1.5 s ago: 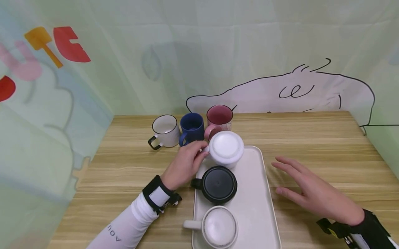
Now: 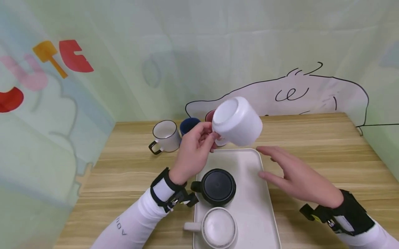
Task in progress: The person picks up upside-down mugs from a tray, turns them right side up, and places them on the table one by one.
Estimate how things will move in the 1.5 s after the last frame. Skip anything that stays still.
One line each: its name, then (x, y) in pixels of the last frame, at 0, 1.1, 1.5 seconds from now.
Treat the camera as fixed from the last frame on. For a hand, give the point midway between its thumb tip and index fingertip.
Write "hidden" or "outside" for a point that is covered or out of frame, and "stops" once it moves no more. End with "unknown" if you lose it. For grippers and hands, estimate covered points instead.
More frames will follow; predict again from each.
short smooth white mug: (238, 122) (232, 114) (236, 112)
left hand: (210, 132) (221, 131) (220, 135)
right hand: (249, 160) (229, 136) (240, 135)

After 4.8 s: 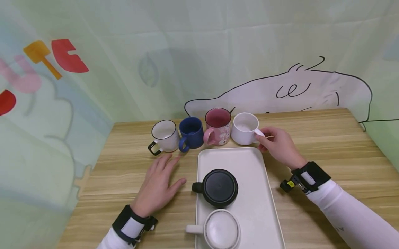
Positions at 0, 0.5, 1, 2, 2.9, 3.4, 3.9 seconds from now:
black mug: (220, 188) (220, 188) (220, 188) (220, 188) (220, 188) (222, 188) (222, 179)
left hand: (176, 168) (176, 169) (176, 168) (177, 169) (190, 177) (196, 187) (196, 187)
right hand: (247, 136) (255, 134) (258, 146) (259, 167) (265, 176) (265, 180) (265, 180)

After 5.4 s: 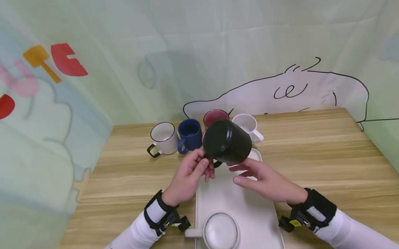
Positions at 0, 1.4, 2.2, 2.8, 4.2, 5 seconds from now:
black mug: (227, 142) (227, 139) (251, 153) (264, 157) (285, 148) (285, 134)
left hand: (202, 160) (210, 162) (197, 163) (189, 165) (183, 170) (183, 171)
right hand: (223, 169) (228, 159) (259, 167) (275, 167) (294, 155) (292, 143)

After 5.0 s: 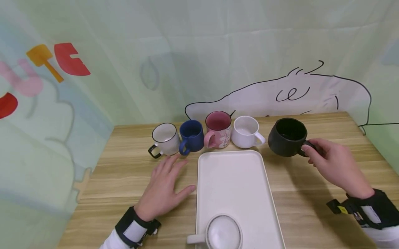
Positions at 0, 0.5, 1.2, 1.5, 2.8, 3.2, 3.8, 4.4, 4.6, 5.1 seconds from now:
black mug: (287, 137) (287, 132) (280, 129) (278, 129) (275, 132) stops
left hand: (185, 172) (185, 171) (185, 170) (185, 171) (185, 172) (187, 178) (198, 209) (202, 229) stops
right hand: (294, 146) (291, 142) (282, 139) (279, 139) (277, 141) (286, 139) (278, 160) (275, 180) (275, 182) (273, 190)

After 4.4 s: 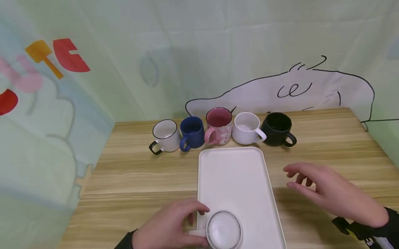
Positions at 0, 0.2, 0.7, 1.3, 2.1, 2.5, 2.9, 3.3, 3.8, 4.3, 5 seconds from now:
tall ribbed white mug: (224, 230) (224, 230) (225, 227) (226, 225) (226, 207) (220, 178) (221, 158) (231, 146) (234, 140) (233, 142) (268, 123)
left hand: (202, 225) (203, 228) (202, 227) (201, 224) (198, 208) (194, 187) (198, 172) (209, 162) (219, 160) (221, 165) (210, 161)
right hand: (276, 177) (276, 179) (274, 187) (271, 188) (270, 187) (265, 182) (255, 173) (236, 169) (228, 161) (232, 160) (266, 147)

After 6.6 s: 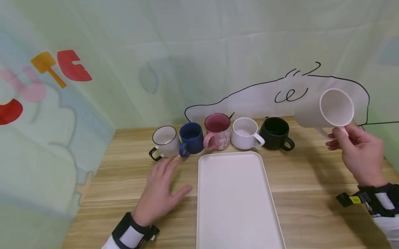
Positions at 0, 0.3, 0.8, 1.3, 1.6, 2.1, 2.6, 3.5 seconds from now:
tall ribbed white mug: (324, 109) (319, 115) (314, 123) (310, 126) stops
left hand: (180, 172) (180, 176) (181, 179) stops
right hand: (323, 129) (322, 130) (317, 134) (314, 136) stops

